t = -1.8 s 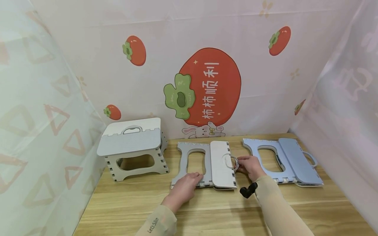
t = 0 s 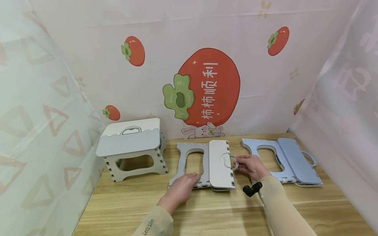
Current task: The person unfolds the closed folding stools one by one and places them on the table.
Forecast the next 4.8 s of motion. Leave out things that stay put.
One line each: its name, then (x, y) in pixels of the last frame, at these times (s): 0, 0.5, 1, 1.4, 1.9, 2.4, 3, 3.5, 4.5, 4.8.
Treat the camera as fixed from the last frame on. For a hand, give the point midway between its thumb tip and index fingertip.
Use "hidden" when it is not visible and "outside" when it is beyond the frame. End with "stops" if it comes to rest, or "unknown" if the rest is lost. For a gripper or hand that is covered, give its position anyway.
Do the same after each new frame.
white and gray folding stool: (207, 165) (207, 164) (207, 162) (207, 160) (207, 158) (207, 158) (207, 157) (207, 156) stops
right hand: (234, 159) (233, 156) (233, 153) (233, 150) (232, 146) (232, 144) (232, 141) (231, 140) (230, 135) (230, 134)

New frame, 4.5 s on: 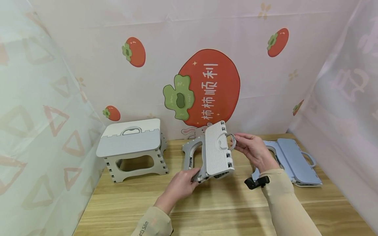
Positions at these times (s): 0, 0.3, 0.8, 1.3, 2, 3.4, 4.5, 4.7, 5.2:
left hand: (197, 176) (198, 176) (198, 176) (200, 175) (200, 175) (205, 175) (209, 176) stops
right hand: (230, 136) (230, 134) (230, 133) (229, 131) (227, 128) (223, 123) (219, 123) stops

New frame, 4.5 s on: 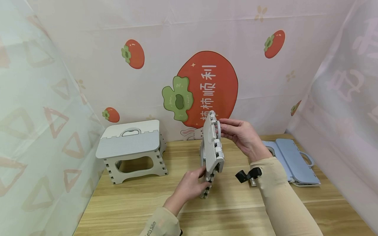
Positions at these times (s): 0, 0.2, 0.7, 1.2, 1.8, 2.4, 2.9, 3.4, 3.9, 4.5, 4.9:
right hand: (217, 123) (217, 123) (216, 123) (214, 123) (214, 124) (220, 135) (218, 151) (215, 166) (211, 176) (208, 177) (207, 176)

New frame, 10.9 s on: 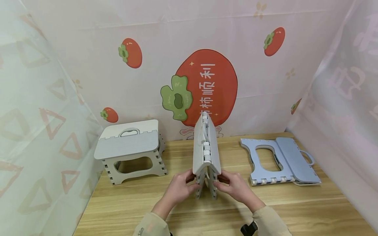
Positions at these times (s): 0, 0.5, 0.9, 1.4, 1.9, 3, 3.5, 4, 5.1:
right hand: (211, 178) (211, 178) (212, 177) (213, 178) (214, 177) (215, 178) (216, 178) stops

